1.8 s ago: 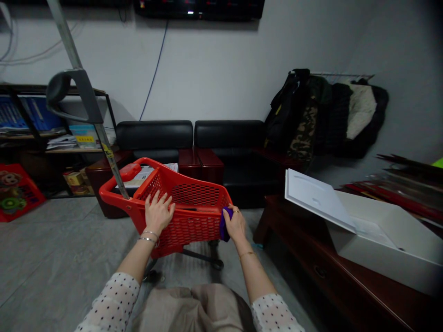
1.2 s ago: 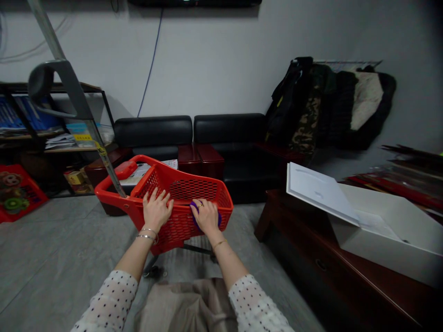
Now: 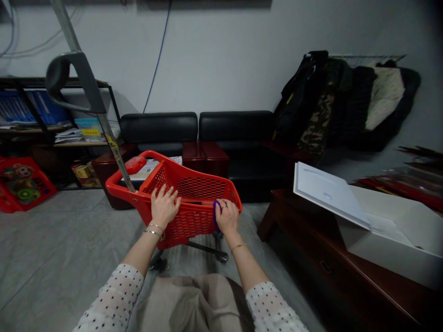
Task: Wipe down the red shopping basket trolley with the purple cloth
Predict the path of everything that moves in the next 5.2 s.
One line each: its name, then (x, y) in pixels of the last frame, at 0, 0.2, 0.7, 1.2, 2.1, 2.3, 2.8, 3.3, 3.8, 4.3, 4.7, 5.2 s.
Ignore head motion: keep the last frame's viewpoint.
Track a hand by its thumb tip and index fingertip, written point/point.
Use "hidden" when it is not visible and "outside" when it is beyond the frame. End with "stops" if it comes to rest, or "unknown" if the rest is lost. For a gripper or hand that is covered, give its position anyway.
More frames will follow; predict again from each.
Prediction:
purple cloth: (219, 211) (218, 218) (238, 222) (242, 220) (205, 215) (239, 217) (226, 216) (217, 216) (211, 216) (206, 215) (228, 220) (228, 218)
right hand: (217, 203)/(216, 199) (202, 201)/(203, 198) (225, 203)/(225, 202) (231, 204)/(229, 202) (197, 205)/(197, 201) (231, 204)/(229, 202) (224, 204)/(222, 202) (211, 205)/(210, 203) (202, 204)/(202, 202) (192, 204)/(194, 200) (211, 203)/(212, 201) (215, 204)/(215, 201)

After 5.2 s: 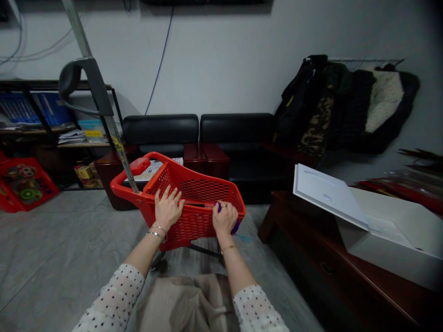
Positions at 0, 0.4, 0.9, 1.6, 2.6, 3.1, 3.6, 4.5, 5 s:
purple cloth: (229, 219) (219, 217) (218, 184) (213, 209) (210, 209) (202, 206) (202, 205) (213, 207) (220, 206)
right hand: (216, 205)/(216, 202) (216, 207)/(217, 204) (218, 180)/(219, 177) (208, 205)/(206, 199) (197, 203)/(201, 201) (196, 207)/(197, 200) (192, 206)/(194, 199) (207, 204)/(206, 202) (213, 204)/(212, 202)

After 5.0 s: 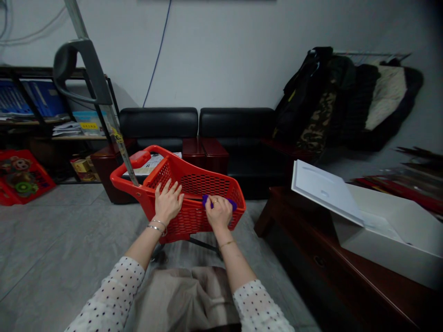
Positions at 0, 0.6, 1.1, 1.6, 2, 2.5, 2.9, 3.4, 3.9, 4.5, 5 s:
purple cloth: (217, 201) (206, 201) (202, 200) (208, 202) (222, 202) (223, 204) (209, 202) (202, 202) (197, 201) (210, 202) (203, 201)
right hand: (210, 199)/(210, 197) (201, 198)/(201, 197) (200, 198)/(200, 197) (205, 198)/(206, 197) (223, 199)/(221, 201) (226, 201)/(224, 200) (211, 202)/(209, 199) (204, 200)/(203, 198) (198, 199)/(197, 197) (211, 200)/(210, 198) (205, 199)/(204, 198)

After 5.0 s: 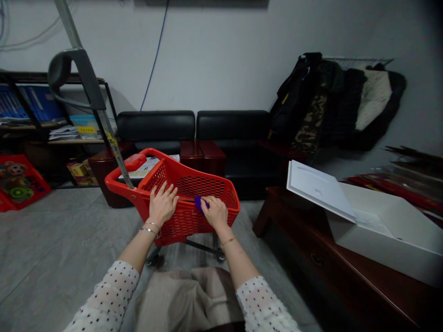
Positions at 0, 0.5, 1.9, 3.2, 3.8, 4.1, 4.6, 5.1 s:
purple cloth: (202, 202) (196, 202) (200, 202) (208, 201) (215, 200) (195, 200) (192, 200) (199, 200)
right hand: (204, 200)/(203, 199) (196, 199)/(196, 199) (198, 198)/(199, 197) (209, 200)/(208, 197) (213, 199)/(213, 198) (192, 199)/(193, 197) (186, 197)/(189, 196) (197, 197)/(198, 196)

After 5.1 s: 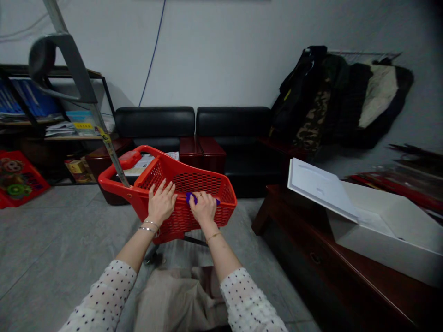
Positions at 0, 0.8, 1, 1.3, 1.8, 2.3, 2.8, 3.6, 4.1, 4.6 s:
red shopping basket trolley: (181, 194) (181, 194) (182, 193) (182, 194) (181, 194) (182, 194) (182, 194) (186, 195) (194, 201) (209, 204)
purple cloth: (197, 198) (213, 198) (203, 198) (205, 199) (200, 198) (198, 198) (198, 198) (198, 199) (214, 204) (180, 192)
left hand: (176, 195)/(178, 184) (176, 195)/(178, 185) (177, 194)/(180, 184) (176, 195)/(179, 184) (175, 195)/(177, 185) (176, 195)/(178, 186) (176, 195)/(178, 186) (180, 202)/(182, 188) (155, 190)/(138, 172) (173, 193)/(159, 175)
right hand: (195, 195)/(196, 194) (214, 196)/(212, 194) (201, 194)/(201, 193) (206, 196)/(206, 195) (201, 197)/(201, 195) (199, 198)/(199, 195) (201, 197)/(200, 195) (200, 198)/(200, 197) (217, 202)/(216, 200) (182, 192)/(183, 187)

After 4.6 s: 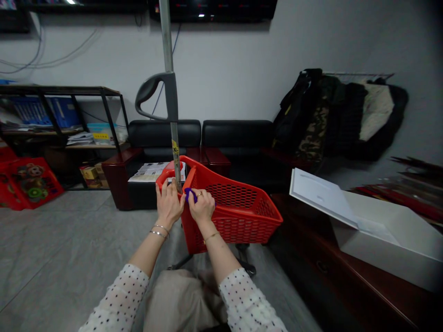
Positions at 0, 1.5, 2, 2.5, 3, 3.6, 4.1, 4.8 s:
purple cloth: (191, 195) (201, 197) (202, 197) (210, 200) (216, 202) (205, 200) (219, 203) (195, 196)
left hand: (185, 195)/(173, 178) (188, 203)/(181, 185) (189, 202)/(183, 185) unknown
right hand: (192, 194)/(193, 190) (206, 195)/(205, 194) (206, 195)/(206, 194) (212, 197)/(212, 196) (217, 198)/(216, 198) (208, 196)/(209, 195) (220, 201)/(219, 198) (197, 194)/(196, 189)

